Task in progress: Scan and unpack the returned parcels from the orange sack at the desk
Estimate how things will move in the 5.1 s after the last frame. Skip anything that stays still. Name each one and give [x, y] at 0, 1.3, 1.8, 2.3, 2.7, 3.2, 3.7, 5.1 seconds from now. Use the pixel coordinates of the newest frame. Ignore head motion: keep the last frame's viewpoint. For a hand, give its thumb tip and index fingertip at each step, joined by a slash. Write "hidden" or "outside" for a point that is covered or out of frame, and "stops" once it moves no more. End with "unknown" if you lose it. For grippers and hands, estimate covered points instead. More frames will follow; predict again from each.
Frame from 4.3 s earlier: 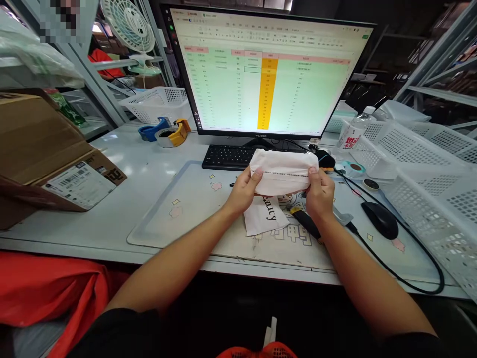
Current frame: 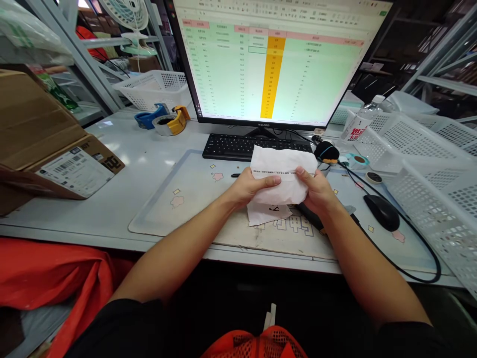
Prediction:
white pouch with black lettering: [282, 175] [276, 174] [273, 176] [272, 174] [280, 174] [279, 177] [279, 176] [283, 165]
left hand: [283, 179]/[284, 167] [274, 173]/[281, 158] [265, 162]/[281, 159] [260, 158]/[278, 163] [284, 182]/[278, 170] [279, 181]/[275, 173] [277, 176]/[271, 170] [282, 186]/[269, 158]
right hand: [296, 166]/[286, 162] [295, 176]/[283, 175] [293, 182]/[279, 181] [296, 179]/[280, 181] [285, 176]/[285, 171] [283, 178]/[283, 172] [283, 177]/[283, 170] [292, 173]/[295, 152]

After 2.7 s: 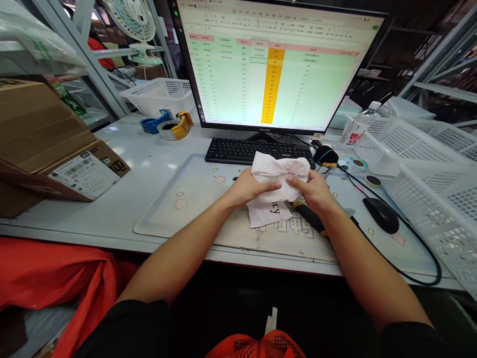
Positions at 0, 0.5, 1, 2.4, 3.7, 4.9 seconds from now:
white pouch with black lettering: [280, 177] [280, 180] [279, 179] [283, 168] [281, 169] [270, 184]
left hand: [284, 185]/[278, 174] [280, 184]/[275, 176] [278, 179]/[272, 173] [283, 189]/[270, 162] [281, 193]/[268, 157] [275, 187]/[267, 169]
right hand: [285, 179]/[286, 174] [284, 181]/[284, 175] [283, 180]/[284, 174] [292, 176]/[295, 156] [282, 188]/[290, 163] [272, 193]/[283, 161]

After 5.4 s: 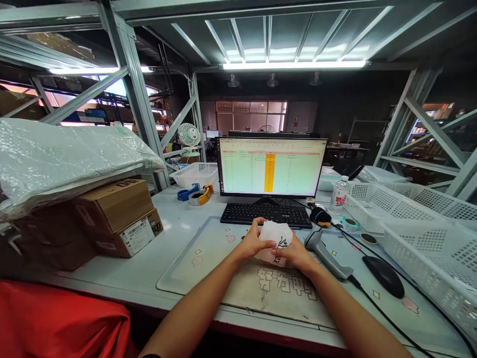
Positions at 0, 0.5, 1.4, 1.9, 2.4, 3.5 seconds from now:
white pouch with black lettering: [275, 239] [271, 240] [270, 235] [206, 300] hidden hidden
flat white pouch with black lettering: [268, 258] [270, 259] [267, 254] [204, 355] hidden hidden
left hand: [277, 244]/[265, 223] [272, 257]/[276, 239] [273, 246]/[271, 234] [203, 316]/[212, 301] unknown
right hand: [272, 251]/[276, 225] [266, 255]/[270, 234] [271, 247]/[269, 234] unknown

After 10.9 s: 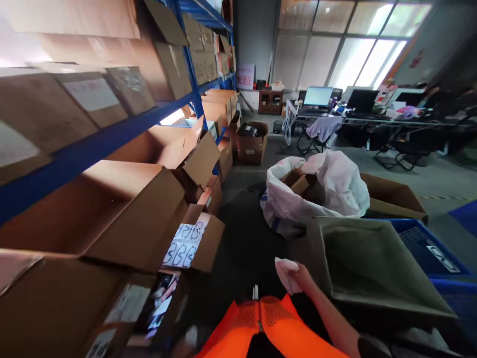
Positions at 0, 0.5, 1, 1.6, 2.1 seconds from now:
white pouch with black lettering: hidden [234, 174] [260, 152] [295, 189] [296, 184]
flat white pouch with black lettering: [288, 274] [275, 177] [270, 162] hidden hidden
right hand: [290, 273]/[287, 268] [275, 176]/[276, 177] [272, 158]/[275, 162] [286, 186]/[293, 195] [289, 180]/[294, 190]

